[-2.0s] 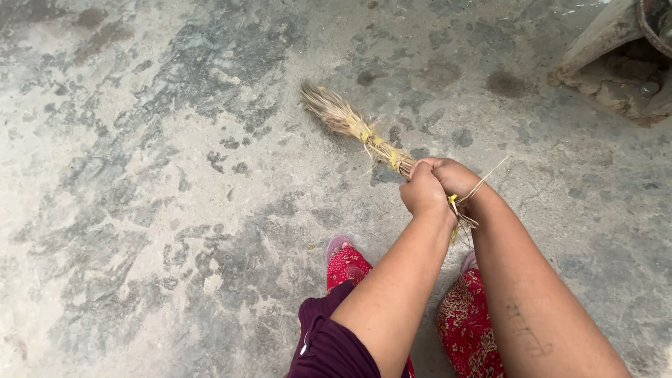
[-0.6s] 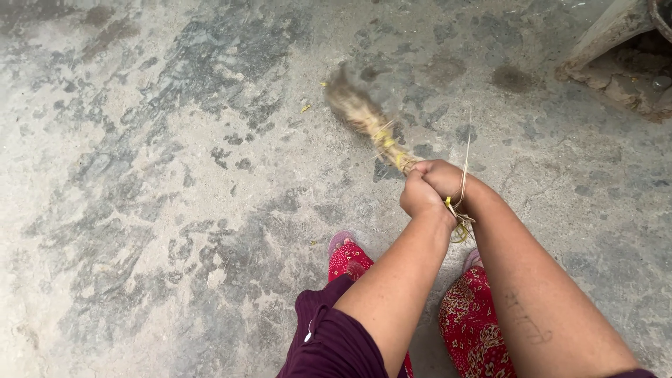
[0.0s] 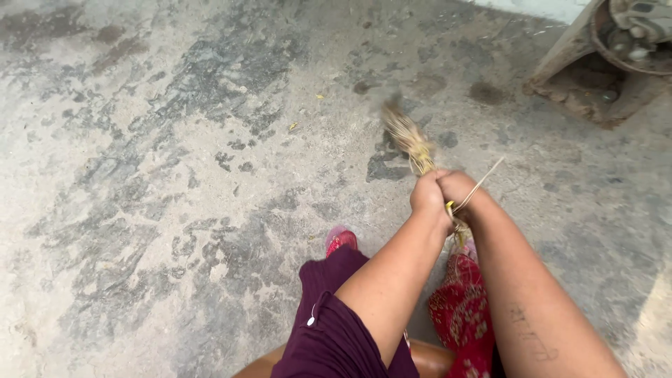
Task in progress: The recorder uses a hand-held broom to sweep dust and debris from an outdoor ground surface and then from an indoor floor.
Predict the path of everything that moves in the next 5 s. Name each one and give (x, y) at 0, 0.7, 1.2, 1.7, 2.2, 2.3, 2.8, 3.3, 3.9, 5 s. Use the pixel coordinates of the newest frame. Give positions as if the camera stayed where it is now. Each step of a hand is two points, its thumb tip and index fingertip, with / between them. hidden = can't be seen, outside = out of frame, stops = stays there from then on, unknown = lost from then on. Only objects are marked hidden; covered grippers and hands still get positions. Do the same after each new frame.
straw hand broom with yellow binding: (425, 166) (409, 179) (402, 168) (433, 171) (416, 159) (421, 155) (419, 161) (429, 157) (406, 162) (459, 162)
left hand: (438, 171)/(444, 173) (408, 197)/(420, 198) (412, 181)/(425, 182) (424, 186)/(435, 189) (427, 173)/(427, 171) (426, 172)/(427, 169) (422, 175)/(436, 177) (420, 174)/(436, 175) (415, 173)/(431, 174) (427, 181)/(437, 184)
right hand: (426, 184)/(420, 185) (398, 208)/(390, 201) (405, 193)/(397, 190) (417, 195)/(414, 188) (418, 184)/(411, 179) (414, 182)/(410, 177) (414, 188)/(411, 181) (411, 187)/(407, 182) (404, 190)/(400, 180) (423, 181)/(420, 175)

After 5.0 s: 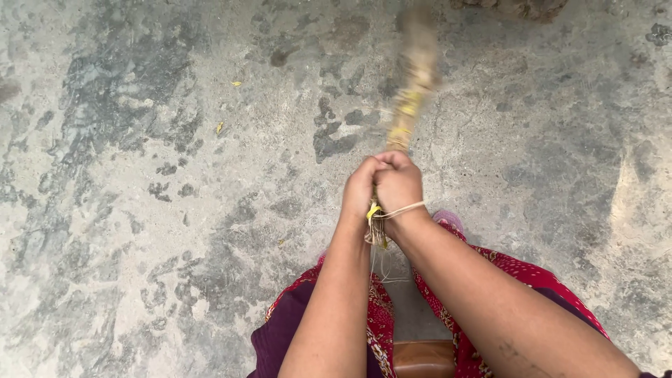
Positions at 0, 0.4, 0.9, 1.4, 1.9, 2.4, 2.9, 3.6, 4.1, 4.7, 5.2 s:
straw hand broom with yellow binding: (400, 132) (391, 138) (388, 136) (351, 144) (399, 135) (365, 132) (380, 141) (378, 137) (344, 133) (379, 129) (368, 127)
left hand: (374, 163)/(386, 161) (378, 160)/(390, 164) (374, 160)/(385, 158) (365, 159)/(377, 149) (382, 153)/(398, 150) (361, 152)/(366, 147) (385, 151)/(405, 152) (362, 148)/(378, 146) (356, 151)/(371, 145) (368, 151)/(387, 150) (354, 160)/(365, 141)
right hand: (368, 168)/(362, 163) (375, 167)/(375, 161) (371, 165)/(365, 162) (363, 179)/(356, 170) (378, 162)/(374, 157) (361, 171)/(351, 170) (382, 163)/(373, 163) (361, 159)/(352, 152) (351, 164)/(341, 160) (367, 162)/(361, 160) (353, 171)/(347, 163)

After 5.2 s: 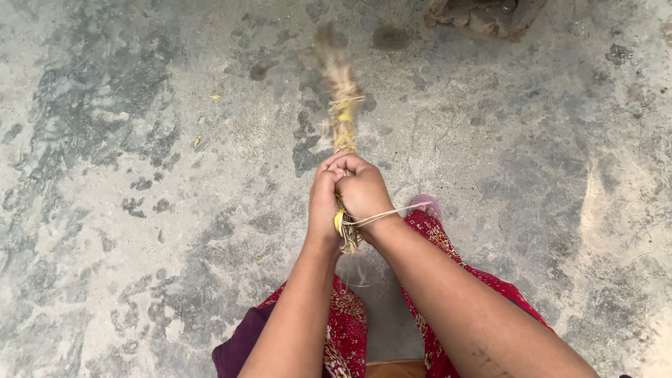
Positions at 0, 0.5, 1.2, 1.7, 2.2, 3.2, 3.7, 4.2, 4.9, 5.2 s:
straw hand broom with yellow binding: (344, 141) (358, 145) (365, 149) (315, 160) (356, 148) (359, 150) (320, 149) (360, 147) (368, 143) (353, 147)
left hand: (331, 173)/(343, 155) (343, 172)/(358, 158) (347, 172)/(363, 160) (325, 182)/(332, 166) (340, 169)/(362, 164) (343, 176)/(364, 167) (324, 173)/(334, 156) (345, 170)/(358, 165) (346, 166)/(365, 156) (348, 169)/(362, 161)
right hand: (331, 184)/(325, 177) (343, 181)/(336, 175) (344, 177)/(339, 175) (324, 189)/(318, 186) (340, 179)/(335, 174) (344, 185)/(343, 183) (321, 190)/(311, 182) (341, 180)/(339, 178) (343, 177)/(336, 175) (345, 183)/(338, 181)

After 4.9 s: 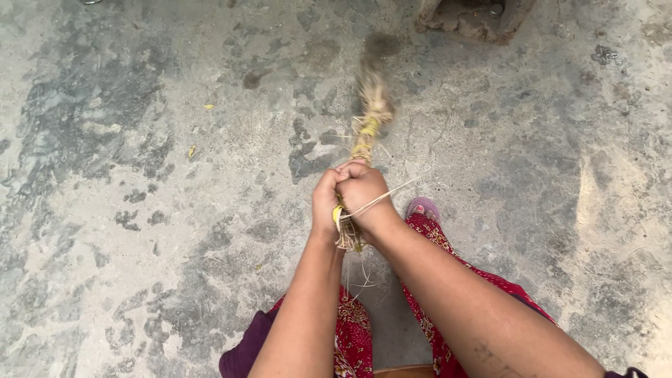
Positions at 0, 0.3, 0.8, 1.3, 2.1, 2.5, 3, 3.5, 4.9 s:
straw hand broom with yellow binding: (361, 150) (347, 155) (346, 146) (346, 157) (350, 154) (320, 156) (352, 153) (308, 157) (339, 155)
left hand: (340, 174)/(359, 163) (342, 176)/(357, 168) (336, 171)/(350, 156) (340, 178)/(356, 168) (342, 174)/(359, 164) (329, 176)/(338, 164) (340, 174)/(359, 164) (319, 177)/(326, 167) (336, 172)/(350, 163)
right hand: (338, 185)/(331, 183) (339, 190)/(333, 189) (332, 187)/(324, 181) (340, 192)/(333, 191) (341, 187)/(333, 184) (330, 194)/(317, 183) (342, 184)/(336, 181) (321, 191)/(307, 185) (335, 179)/(327, 175)

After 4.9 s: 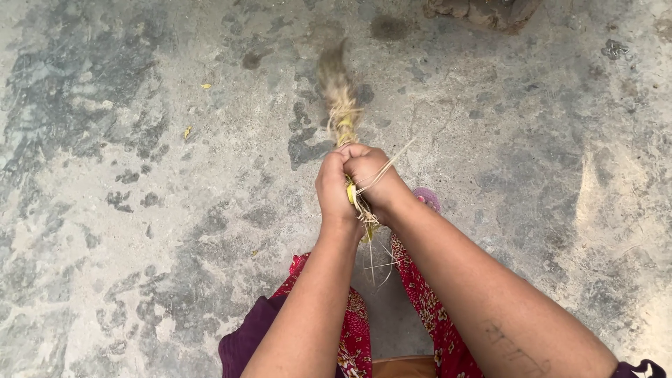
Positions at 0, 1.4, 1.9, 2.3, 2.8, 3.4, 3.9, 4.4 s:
straw hand broom with yellow binding: (345, 138) (336, 136) (357, 137) (324, 146) (337, 140) (346, 132) (355, 141) (370, 130)
left hand: (342, 155)/(356, 147) (335, 155)/(347, 145) (342, 155)/(361, 146) (331, 155)/(350, 151) (332, 151)/(349, 150) (341, 144)/(365, 143) (345, 154)/(372, 146) (352, 144)/(376, 146)
right hand: (341, 163)/(332, 158) (338, 175)/(326, 168) (339, 165)/(332, 164) (330, 174)/(320, 171) (332, 163)/(324, 161) (336, 159)/(328, 158) (344, 171)/(335, 175) (347, 158)/(337, 158)

